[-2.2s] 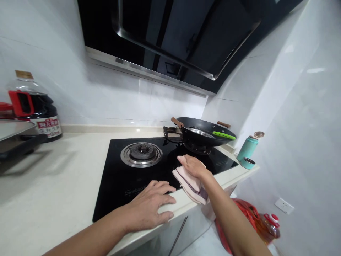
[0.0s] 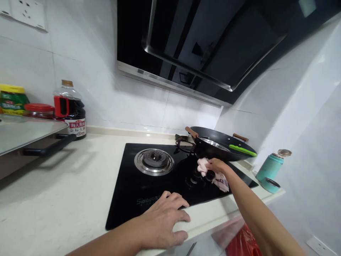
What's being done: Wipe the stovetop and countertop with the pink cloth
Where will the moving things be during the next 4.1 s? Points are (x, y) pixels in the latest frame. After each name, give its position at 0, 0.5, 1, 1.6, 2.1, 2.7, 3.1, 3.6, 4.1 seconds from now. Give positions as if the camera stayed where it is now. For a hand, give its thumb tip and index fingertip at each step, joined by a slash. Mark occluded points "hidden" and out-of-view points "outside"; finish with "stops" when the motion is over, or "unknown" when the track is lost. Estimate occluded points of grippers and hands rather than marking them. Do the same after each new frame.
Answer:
pink cloth: (212, 174) (197, 167) (185, 161) (177, 176) (186, 193) (179, 198) (211, 205) (215, 179) (220, 176)
left hand: (187, 242)/(192, 227) (187, 242)/(193, 227) (189, 245)/(194, 227) (163, 170)/(165, 166) (183, 214)/(179, 178) (194, 218)/(184, 186) (220, 218)/(213, 205) (232, 178)/(230, 171) (237, 182)/(222, 170)
right hand: (205, 166)/(208, 169) (197, 163)/(197, 166) (180, 160)/(182, 161) (161, 186)/(161, 179) (161, 225)/(157, 201) (240, 183)/(236, 183) (234, 182)/(233, 182) (240, 181)/(236, 182) (239, 183)/(235, 185)

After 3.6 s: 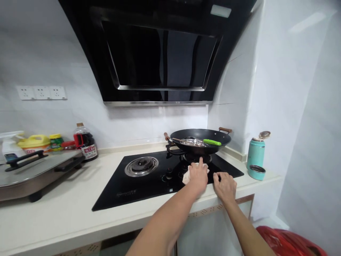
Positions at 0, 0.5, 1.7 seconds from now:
pink cloth: (192, 175) (199, 172) (163, 188)
left hand: (205, 171)/(207, 165) (212, 175)/(202, 166) (161, 200)/(164, 186)

